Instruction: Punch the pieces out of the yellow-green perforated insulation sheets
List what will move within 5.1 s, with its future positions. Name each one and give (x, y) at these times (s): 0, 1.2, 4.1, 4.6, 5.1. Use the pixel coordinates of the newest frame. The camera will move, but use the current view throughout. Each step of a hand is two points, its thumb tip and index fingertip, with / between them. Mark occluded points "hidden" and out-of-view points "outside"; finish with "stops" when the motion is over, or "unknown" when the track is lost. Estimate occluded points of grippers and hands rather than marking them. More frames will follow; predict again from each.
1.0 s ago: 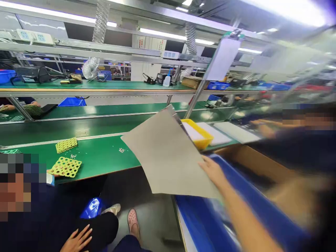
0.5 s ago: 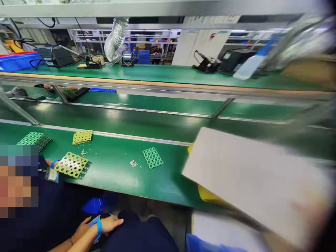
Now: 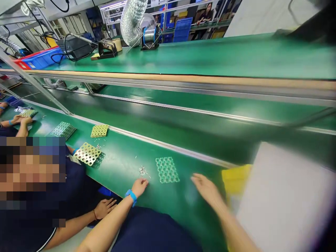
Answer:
yellow-green perforated sheet: (167, 169) (125, 176) hidden hidden (148, 194)
left hand: (149, 180)/(148, 181) (107, 178)/(136, 171) unknown
right hand: (190, 172)/(191, 174) (148, 176)/(150, 177) (188, 204)/(185, 205) (186, 187)/(178, 186) (176, 192)/(176, 197)

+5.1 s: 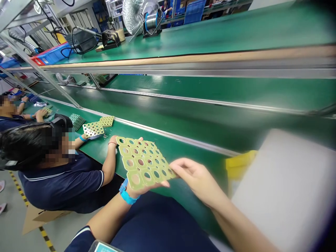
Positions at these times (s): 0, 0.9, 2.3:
yellow-green perforated sheet: (143, 163) hidden (129, 164)
right hand: (170, 164)/(171, 171) (156, 150)/(156, 149) (162, 154)/(163, 157)

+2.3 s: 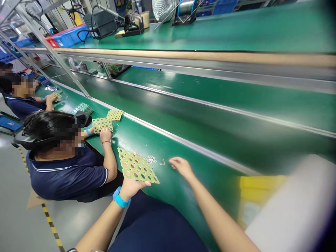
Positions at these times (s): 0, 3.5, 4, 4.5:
yellow-green perforated sheet: (136, 167) hidden hidden (124, 168)
right hand: (170, 159)/(170, 161) (194, 211)/(193, 212) (185, 202)/(186, 205) (182, 169)/(183, 171)

